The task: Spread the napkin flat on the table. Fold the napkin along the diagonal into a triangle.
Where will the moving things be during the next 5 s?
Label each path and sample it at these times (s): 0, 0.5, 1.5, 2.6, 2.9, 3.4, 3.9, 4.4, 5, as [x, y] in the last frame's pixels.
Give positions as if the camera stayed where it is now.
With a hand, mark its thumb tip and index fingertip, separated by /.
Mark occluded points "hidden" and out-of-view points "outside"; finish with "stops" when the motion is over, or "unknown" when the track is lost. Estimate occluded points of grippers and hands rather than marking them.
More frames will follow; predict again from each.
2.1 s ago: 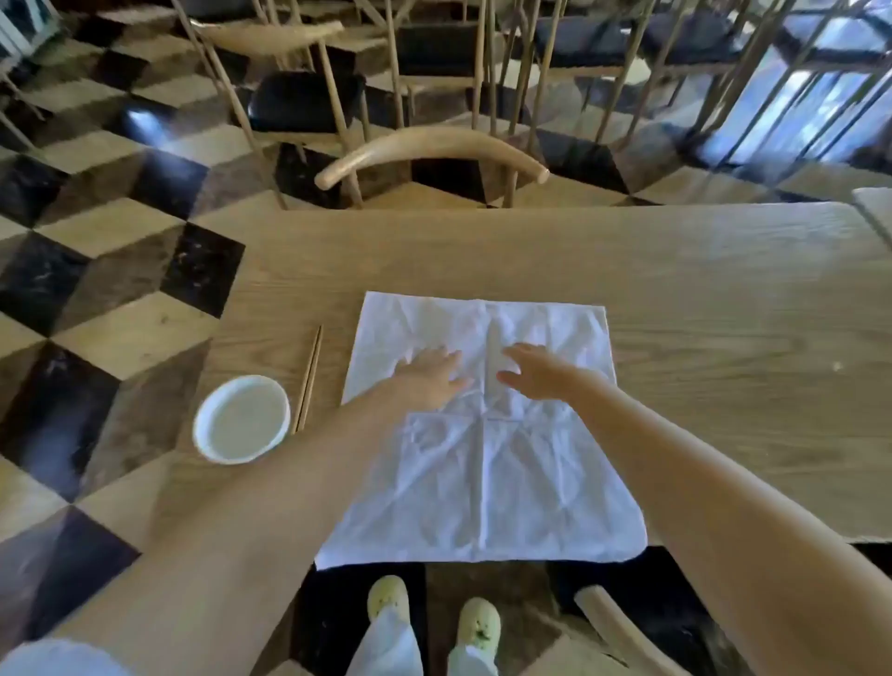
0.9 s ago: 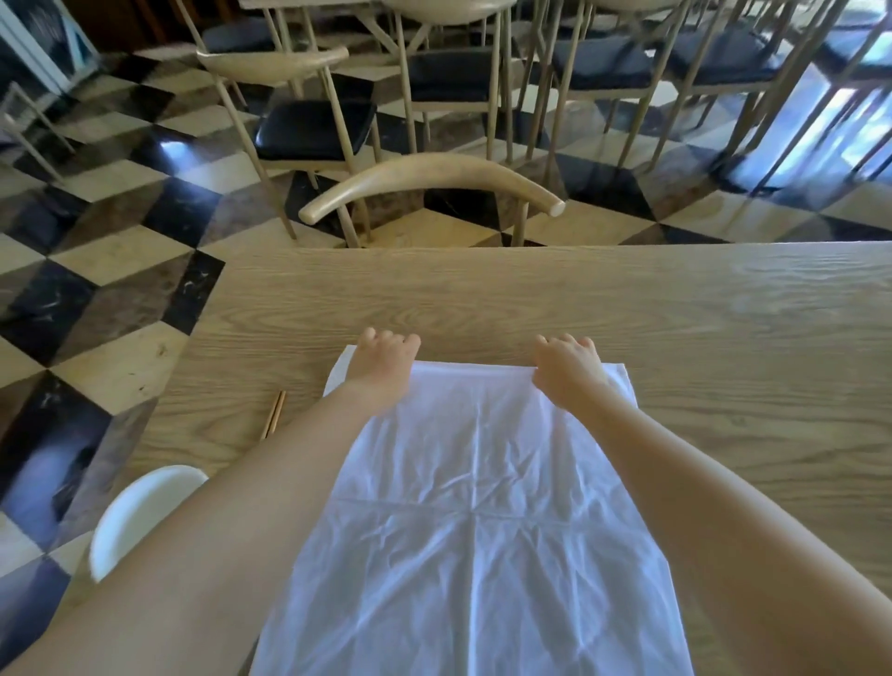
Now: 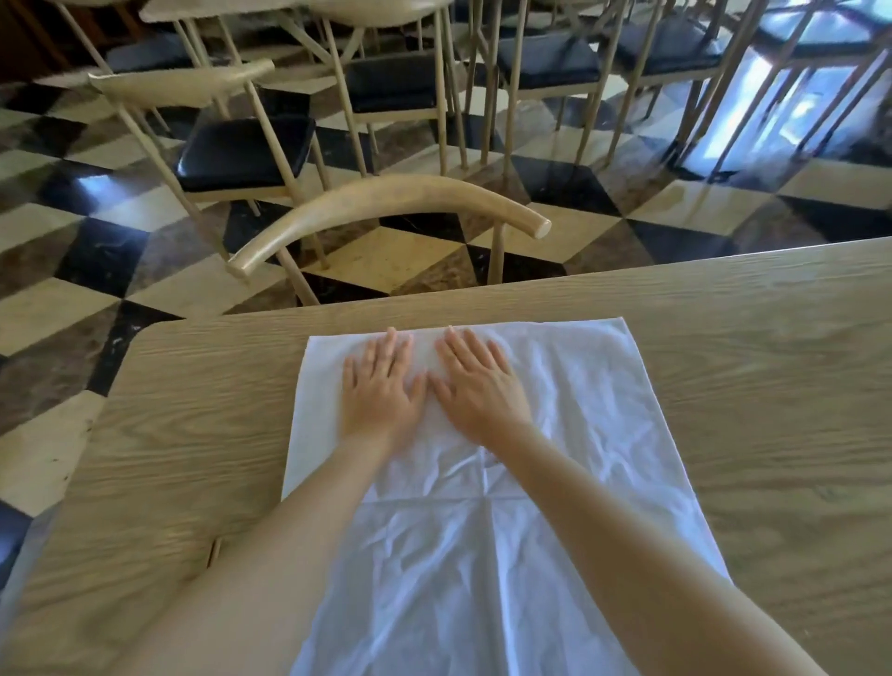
white cloth napkin: [485, 498] [487, 498] [499, 549] [514, 609] [494, 634] [415, 522] [378, 482] [381, 461] [375, 462]
left hand: [418, 368]/[405, 334] [409, 401]/[385, 364] [394, 628]/[356, 563] outside outside [403, 540]/[406, 563] [303, 483]/[306, 465] [297, 475]/[301, 461] [272, 569]/[254, 524]
right hand: [437, 374]/[442, 336] [526, 377]/[544, 341] [509, 582]/[519, 511] outside [683, 580]/[664, 563] [422, 372]/[437, 381] [337, 338]/[344, 355] [318, 339]/[326, 344] [315, 348]/[322, 330]

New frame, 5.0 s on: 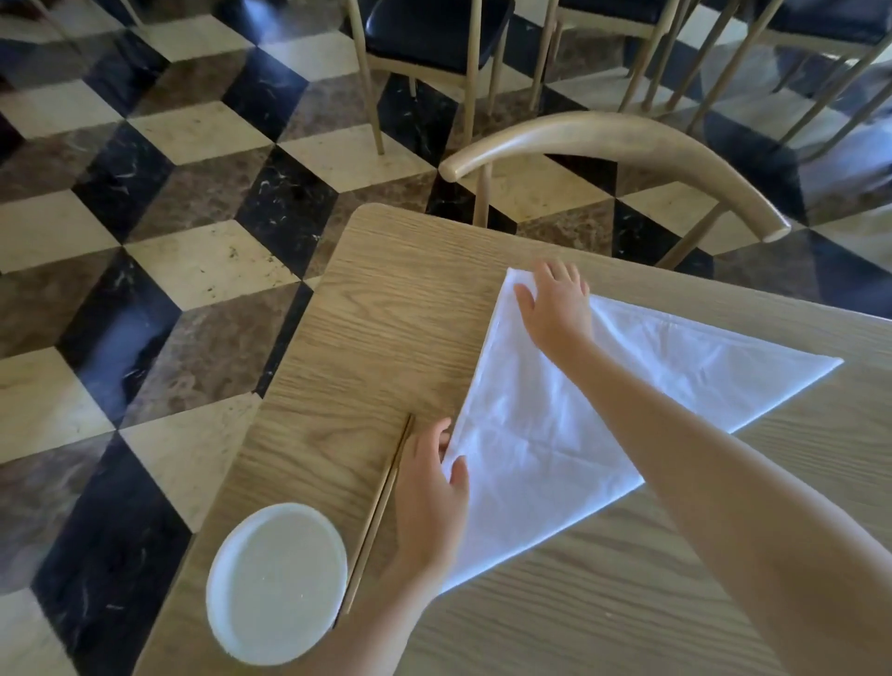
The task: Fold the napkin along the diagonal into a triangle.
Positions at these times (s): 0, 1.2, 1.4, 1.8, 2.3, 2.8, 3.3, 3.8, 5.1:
white cloth napkin: [571, 411] [592, 425] [591, 425] [588, 416] [585, 411] [582, 415] [568, 400] [576, 390] [574, 404]
left hand: [458, 457]/[450, 417] [400, 606]/[401, 612] [399, 611]/[406, 618] [471, 630]/[450, 580] [473, 535]/[447, 483] [477, 545]/[451, 492] [543, 435]/[530, 393] [547, 436]/[532, 389] [654, 370]/[656, 323]
right hand: [525, 282]/[531, 266] [474, 451]/[478, 396] [482, 482]/[484, 423] [484, 486]/[487, 423] [476, 481]/[465, 428] [518, 314]/[519, 276] [563, 408]/[562, 365] [690, 323]/[701, 286] [786, 363]/[831, 333]

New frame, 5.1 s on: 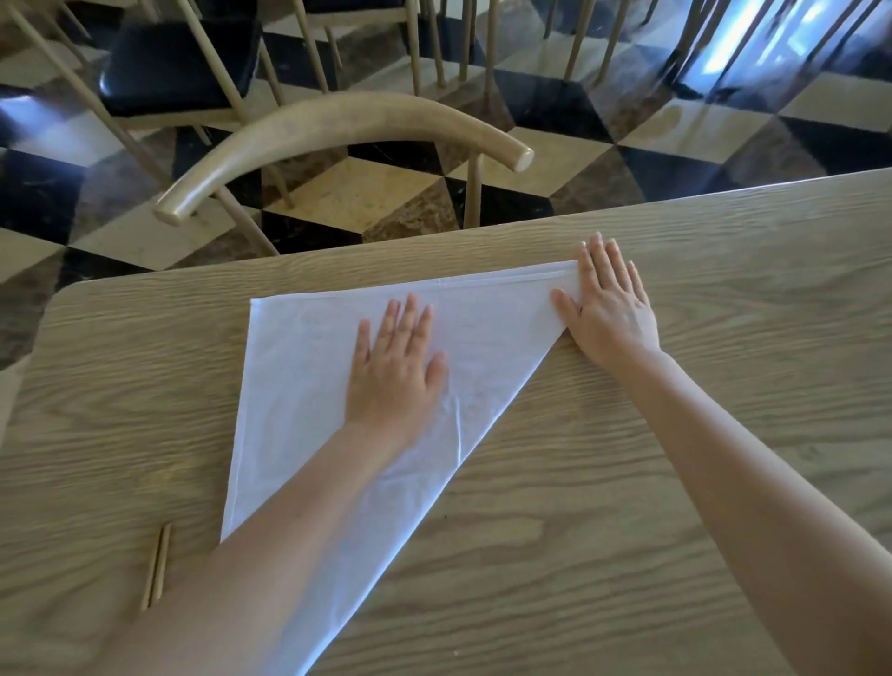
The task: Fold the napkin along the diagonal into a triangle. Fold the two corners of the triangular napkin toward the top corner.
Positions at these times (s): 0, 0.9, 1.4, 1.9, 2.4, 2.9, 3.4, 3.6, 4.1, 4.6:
white cloth napkin: [376, 418] [336, 457] [342, 455] [331, 465] [338, 462] [333, 457] [333, 462] [335, 461] [332, 458] [330, 452]
left hand: [435, 348]/[420, 298] [309, 296]/[327, 300] [271, 307]/[275, 284] [420, 352]/[431, 308] [421, 344]/[424, 295] [328, 285]/[315, 244] [318, 336]/[305, 292] [297, 328]/[283, 285] [314, 346]/[295, 303] [408, 459]/[407, 414]
right hand: [560, 285]/[589, 239] [341, 334]/[324, 298] [439, 440]/[430, 418] [403, 440]/[405, 380] [428, 477]/[436, 415] [435, 473]/[436, 414] [434, 476]/[435, 415] [434, 476]/[435, 415] [466, 503]/[467, 442] [482, 534]/[466, 492]

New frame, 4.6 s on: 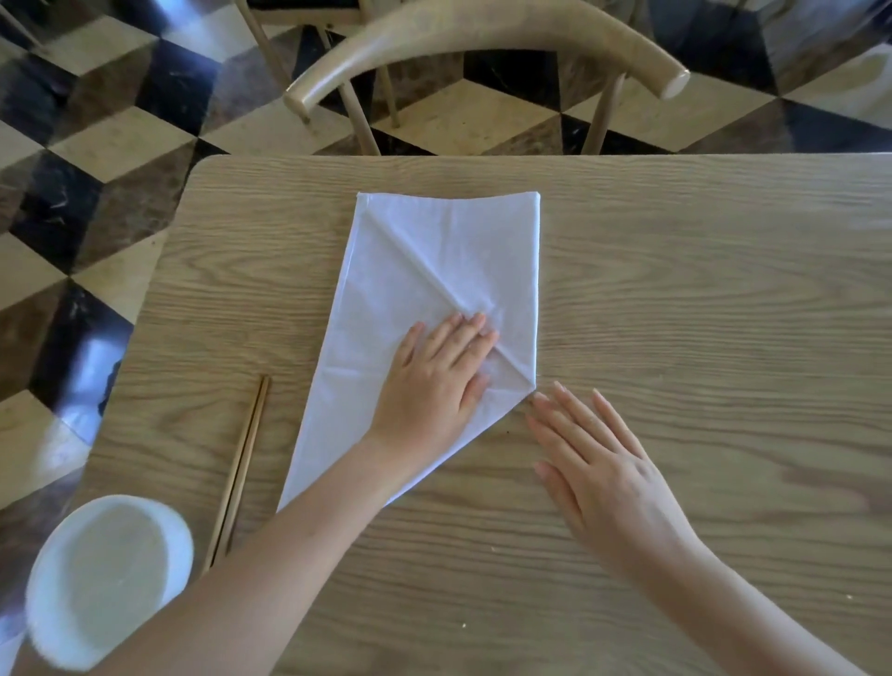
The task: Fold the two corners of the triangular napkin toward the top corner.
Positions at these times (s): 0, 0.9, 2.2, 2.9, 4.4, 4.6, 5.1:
left hand: [482, 373]/[489, 331] [511, 337]/[528, 345] [534, 353]/[532, 360] [543, 347]/[533, 357] [493, 350]/[517, 344] [505, 363]/[524, 349] [527, 346]/[543, 296]
right hand: [542, 454]/[533, 416] [537, 412]/[528, 396] [526, 380]/[526, 410] [521, 384]/[518, 412] [543, 397]/[546, 367] [544, 410]/[536, 365] [542, 417]/[541, 369]

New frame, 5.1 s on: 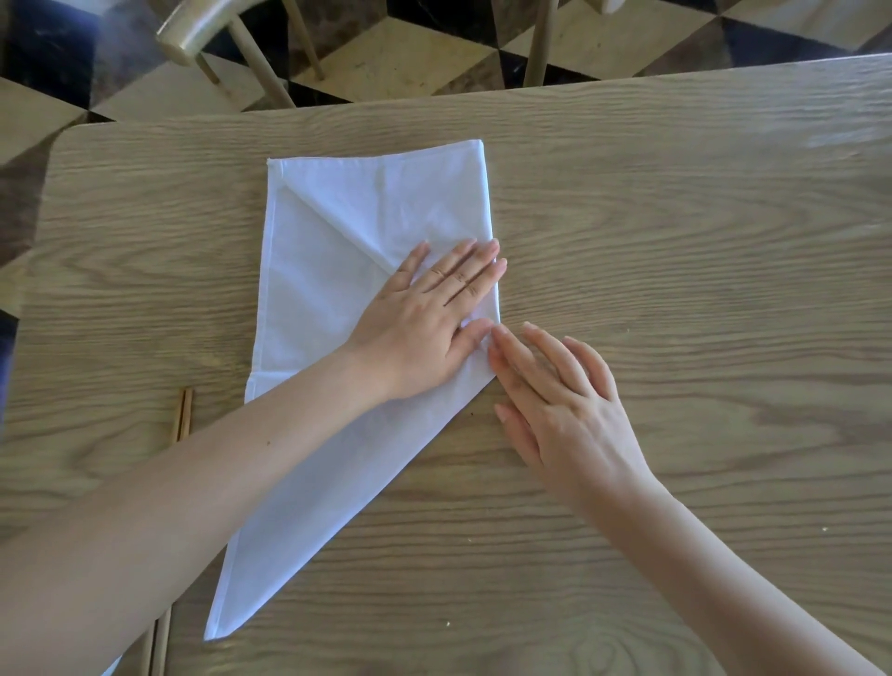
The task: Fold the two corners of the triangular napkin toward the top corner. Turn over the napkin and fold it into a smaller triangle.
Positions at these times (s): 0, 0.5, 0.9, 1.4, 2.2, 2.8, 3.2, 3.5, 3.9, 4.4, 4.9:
white cloth napkin: [355, 334] [360, 337] [364, 337] [366, 344] [372, 308] [367, 276] [373, 269] stops
left hand: [483, 317]/[495, 258] [476, 268]/[460, 207] [473, 400]/[477, 352] [394, 437]/[433, 392] [265, 439]/[302, 433] [227, 274]/[224, 261] [260, 225]/[261, 221] [267, 206]/[270, 201] [270, 203]/[249, 170] [406, 312]/[390, 251] [376, 292]/[337, 237]
right hand: [507, 393]/[501, 341] [510, 394]/[500, 345] [520, 399]/[503, 366] [518, 386]/[498, 367] [500, 377]/[500, 375] [497, 375]/[497, 379] [497, 369]/[496, 372] [498, 369]/[498, 372] [500, 370]/[502, 373] [502, 391]/[504, 362] [473, 382]/[490, 324]

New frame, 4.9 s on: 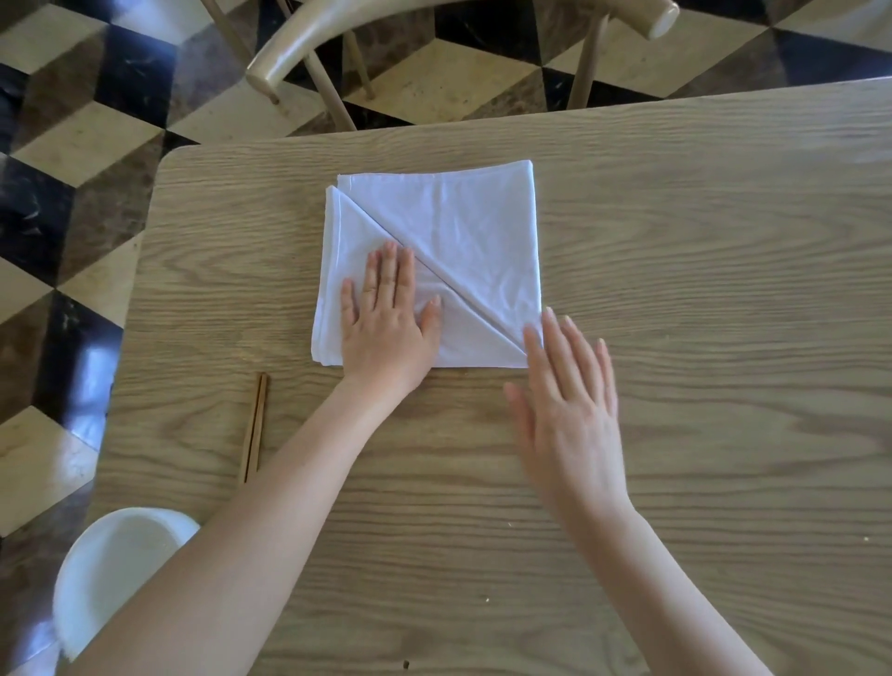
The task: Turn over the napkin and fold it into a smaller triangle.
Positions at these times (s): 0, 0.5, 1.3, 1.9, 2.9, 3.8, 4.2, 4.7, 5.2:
white cloth napkin: [431, 269] [431, 268] [433, 269] [434, 268] [425, 267] [419, 280] [549, 408] [589, 515] [534, 380]
left hand: [428, 294]/[396, 244] [389, 284]/[348, 239] [387, 208]/[376, 162] [449, 264]/[454, 210] [497, 359]/[500, 326] [419, 349]/[429, 300] [418, 414]/[418, 395] [520, 498]/[490, 481] [469, 315]/[473, 299]
right hand: [517, 377]/[534, 325] [476, 385]/[500, 320] [471, 392]/[490, 319] [510, 407]/[517, 347] [543, 349]/[544, 351] [508, 285]/[497, 277] [642, 342]/[693, 332] [666, 388]/[682, 370] [593, 270]/[596, 276]

